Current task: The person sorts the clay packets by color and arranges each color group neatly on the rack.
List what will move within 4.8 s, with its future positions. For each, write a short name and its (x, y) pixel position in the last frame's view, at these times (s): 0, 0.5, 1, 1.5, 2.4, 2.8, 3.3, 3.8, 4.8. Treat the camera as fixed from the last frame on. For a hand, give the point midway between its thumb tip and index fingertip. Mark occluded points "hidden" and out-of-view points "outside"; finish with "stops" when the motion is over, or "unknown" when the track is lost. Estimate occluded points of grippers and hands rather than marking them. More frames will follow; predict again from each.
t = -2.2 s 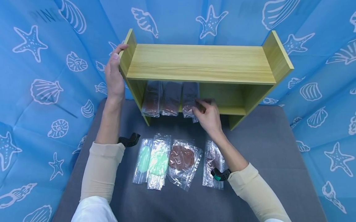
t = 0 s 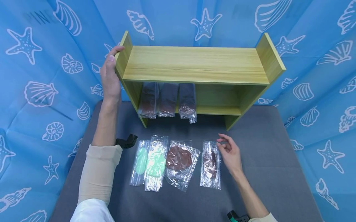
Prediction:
narrow bag of brown clay: (210, 165) (210, 165) (210, 165) (210, 165) (211, 164) (210, 163) (210, 163) (213, 160) (222, 146)
right hand: (222, 140) (224, 147) (224, 155) (221, 160) (214, 161) (214, 161) (214, 160) (218, 157) (231, 145)

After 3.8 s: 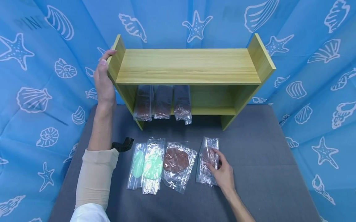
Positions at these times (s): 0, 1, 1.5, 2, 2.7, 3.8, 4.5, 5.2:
narrow bag of brown clay: (209, 160) (217, 145) (223, 139) (229, 131) (221, 118) (208, 110) (205, 106) (201, 104)
right hand: (214, 157) (226, 145) (232, 137) (243, 129) (234, 115) (220, 105) (213, 100) (206, 99)

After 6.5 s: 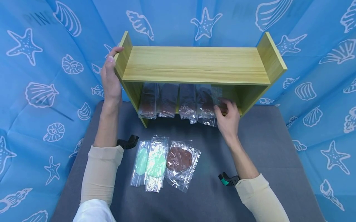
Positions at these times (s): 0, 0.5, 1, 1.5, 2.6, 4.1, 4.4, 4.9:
right hand: (220, 103) (224, 116) (222, 128) (214, 139) (198, 154) (187, 159) stops

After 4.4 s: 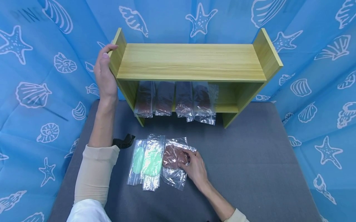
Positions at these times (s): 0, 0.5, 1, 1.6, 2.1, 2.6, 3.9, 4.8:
wide bag of round brown clay: (176, 161) (175, 160) (176, 160) (181, 157) (182, 156) (184, 158) (204, 150) (215, 118)
right hand: (184, 158) (184, 158) (186, 156) (191, 154) (194, 151) (196, 152) (218, 141) (233, 109)

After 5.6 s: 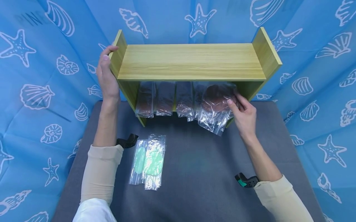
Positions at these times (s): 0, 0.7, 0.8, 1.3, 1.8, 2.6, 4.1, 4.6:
left hand: (115, 52) (116, 52) (115, 52) (115, 52) (114, 52) (111, 51) (125, 100) (135, 124)
right hand: (235, 96) (231, 95) (230, 95) (227, 97) (234, 98) (261, 89) (275, 53) (275, 54)

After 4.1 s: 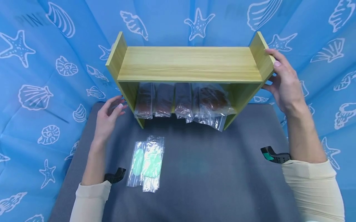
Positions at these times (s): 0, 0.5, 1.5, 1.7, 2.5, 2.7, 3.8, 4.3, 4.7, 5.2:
bag of mint green clay: (152, 163) (152, 163) (152, 163) (152, 163) (154, 163) (155, 162) (149, 158) (152, 153) (155, 152) (158, 150)
left hand: (125, 101) (134, 126) (147, 155) (147, 159) (156, 165) (157, 164) (153, 160) (154, 158) (156, 161) (158, 162)

